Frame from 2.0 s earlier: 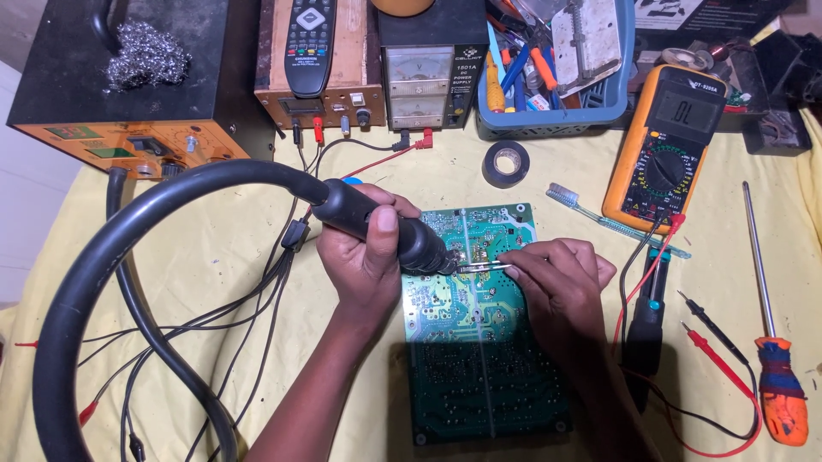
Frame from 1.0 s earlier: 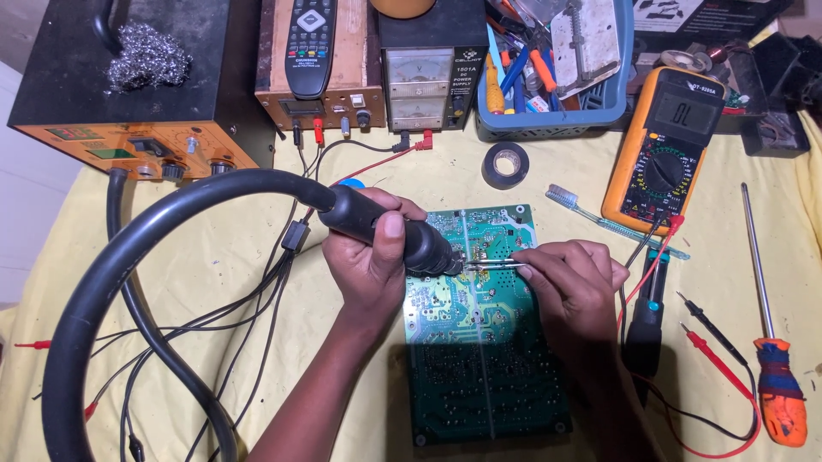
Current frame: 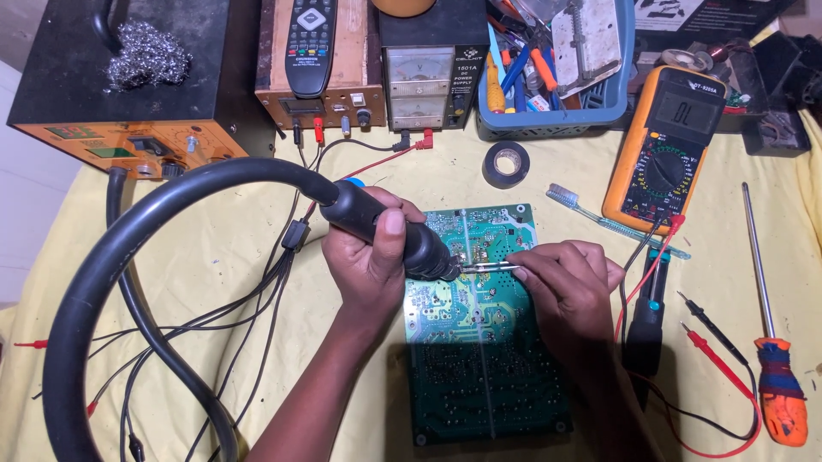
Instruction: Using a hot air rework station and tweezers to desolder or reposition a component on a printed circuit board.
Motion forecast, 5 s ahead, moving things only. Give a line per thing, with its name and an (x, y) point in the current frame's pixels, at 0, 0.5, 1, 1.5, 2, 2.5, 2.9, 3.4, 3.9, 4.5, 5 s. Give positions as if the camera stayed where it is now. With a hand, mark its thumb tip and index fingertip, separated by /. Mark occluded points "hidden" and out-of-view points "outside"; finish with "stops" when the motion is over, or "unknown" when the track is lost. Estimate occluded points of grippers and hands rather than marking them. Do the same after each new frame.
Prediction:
left hand: (398, 211)/(404, 205) (383, 205)/(389, 199) (385, 204)/(391, 199) (386, 206)/(393, 200) (391, 208)/(397, 203) (403, 214)/(405, 206) (390, 208)/(396, 202) (404, 214)/(409, 207) (388, 207)/(394, 202) (398, 213)/(402, 206) (388, 205)/(394, 200)

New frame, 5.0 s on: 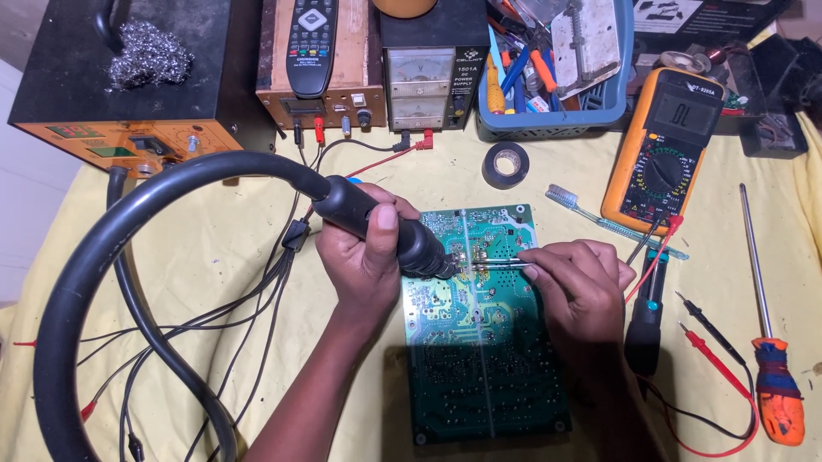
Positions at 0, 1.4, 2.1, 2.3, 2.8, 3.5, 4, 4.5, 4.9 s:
right hand: (529, 262)/(519, 251) (532, 260)/(522, 250) (528, 263)/(519, 254) (528, 263)/(520, 253) (530, 262)/(520, 252) (527, 263)/(517, 254) (515, 265)/(505, 256) stops

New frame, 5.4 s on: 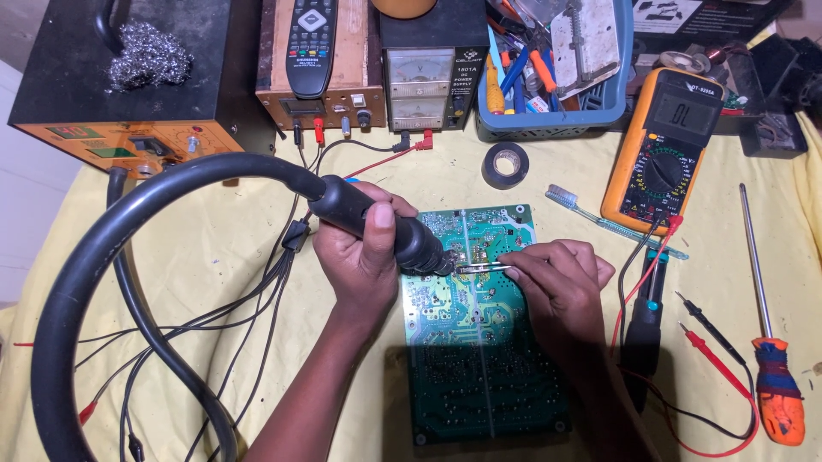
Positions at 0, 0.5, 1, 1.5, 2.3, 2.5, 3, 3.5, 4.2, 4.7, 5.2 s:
metal tweezers: (492, 267) (492, 266) (493, 267) (492, 267) (492, 267) (492, 266) (492, 267) (492, 267) (494, 265) (504, 248) (494, 213)
tiny black chip: hidden hidden hidden hidden hidden hidden hidden hidden (461, 267) (470, 248) (460, 215)
right hand: (511, 264)/(501, 257) (512, 264)/(501, 257) (512, 265)/(502, 258) (513, 266)/(501, 257) (515, 264)/(503, 258) (515, 266)/(503, 259) (515, 267)/(503, 258) (515, 266)/(503, 258) (518, 263)/(503, 256) (526, 246)/(513, 237) (515, 211)/(507, 207)

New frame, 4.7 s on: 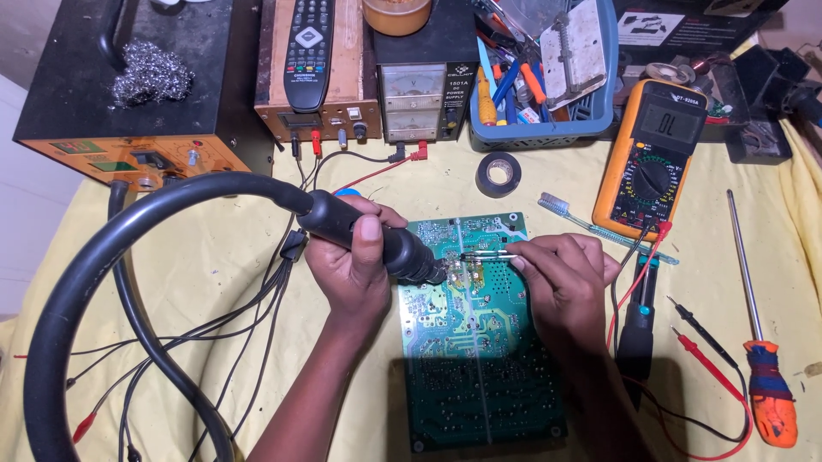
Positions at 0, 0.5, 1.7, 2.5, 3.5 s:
metal tweezers: (497, 255) (486, 221) (485, 241) stops
tiny black chip: (464, 257) (454, 224) (455, 245) stops
right hand: (518, 254)/(506, 245) (506, 219)/(499, 216) (501, 238)/(493, 232) (502, 239)/(494, 235) (506, 242)/(499, 230)

